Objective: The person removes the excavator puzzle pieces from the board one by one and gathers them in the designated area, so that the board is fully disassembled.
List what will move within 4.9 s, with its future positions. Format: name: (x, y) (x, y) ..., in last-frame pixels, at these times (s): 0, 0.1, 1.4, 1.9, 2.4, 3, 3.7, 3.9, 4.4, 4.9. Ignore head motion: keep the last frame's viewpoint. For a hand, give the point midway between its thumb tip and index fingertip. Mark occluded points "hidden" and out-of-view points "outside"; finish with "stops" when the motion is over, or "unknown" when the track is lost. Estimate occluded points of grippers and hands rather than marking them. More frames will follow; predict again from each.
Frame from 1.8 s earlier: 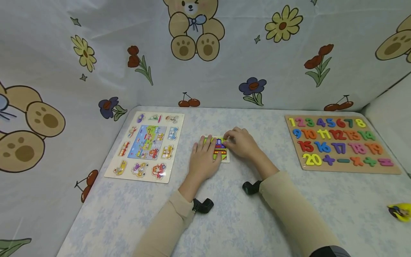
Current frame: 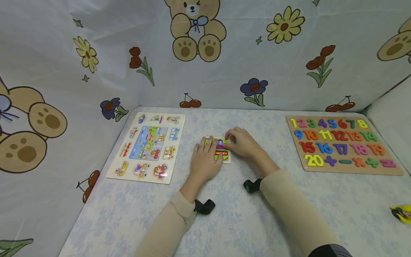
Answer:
green and purple corner jigsaw piece: (225, 142) (226, 142) (225, 139) (243, 132) (274, 131) (278, 135) stops
right hand: (227, 143) (228, 143) (228, 139) (247, 130) (279, 129) (283, 132) (282, 133) (278, 131) (244, 134) (223, 142)

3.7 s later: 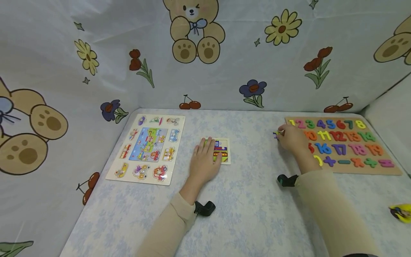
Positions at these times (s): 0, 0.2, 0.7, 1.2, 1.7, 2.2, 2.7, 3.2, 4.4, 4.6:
jigsaw piece with blue cab window: (217, 143) (217, 143) (217, 143) (217, 143) (215, 143) (215, 143) (215, 143) (215, 142) (237, 136) (250, 132)
right hand: (281, 134) (277, 132) (244, 135) (223, 143) (222, 144) (220, 143) (220, 144) (220, 144) (242, 136) (255, 132)

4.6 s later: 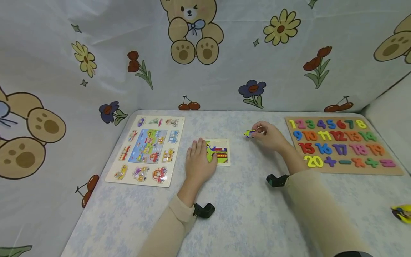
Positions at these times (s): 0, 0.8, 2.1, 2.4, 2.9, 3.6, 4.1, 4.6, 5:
jigsaw piece with blue cab window: (250, 133) (261, 133) stops
right hand: (255, 132) (267, 131) (257, 128) (242, 132) (217, 141) (210, 145) (210, 147) (211, 148) (207, 145)

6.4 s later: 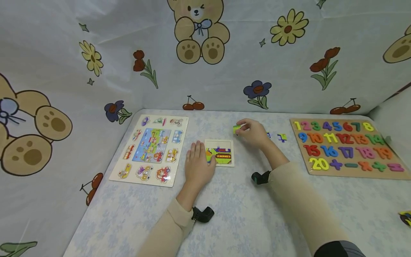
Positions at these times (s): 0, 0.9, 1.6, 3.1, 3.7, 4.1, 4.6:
mostly green corner jigsaw piece: (237, 129) (252, 130) hidden (253, 132) stops
purple and red striped jigsaw piece: (227, 153) (227, 153) (227, 153) (227, 152) (228, 151) (233, 147) (265, 149)
right hand: (239, 128) (256, 130) (246, 135) (231, 151) (231, 150) (235, 148) (270, 148)

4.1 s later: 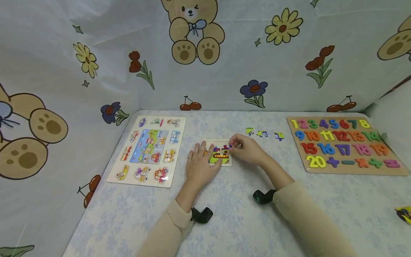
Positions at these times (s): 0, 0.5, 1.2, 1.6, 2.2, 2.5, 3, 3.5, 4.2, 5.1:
purple and red striped jigsaw piece: (230, 146) (262, 148) (282, 150) stops
purple, red and green jigsaw piece: (217, 151) (217, 151) (217, 151) (217, 151) (217, 151) (217, 151) (217, 151) (217, 151) (218, 147) (263, 147)
right hand: (232, 148) (267, 147) (287, 149) (286, 150) (274, 144) (258, 144) (227, 147) (218, 151) (219, 146) (266, 145)

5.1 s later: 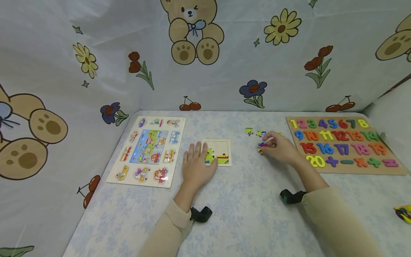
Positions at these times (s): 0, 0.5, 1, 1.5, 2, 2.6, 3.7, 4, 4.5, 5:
green and orange jigsaw piece: (210, 152) (210, 152) (210, 152) (210, 152) (210, 152) (208, 150) (237, 142) (249, 142) (248, 144) hidden
right hand: (265, 145) (267, 145) (263, 143) (239, 142) (215, 149) (212, 151) (242, 142) (255, 142) (255, 144) (245, 146)

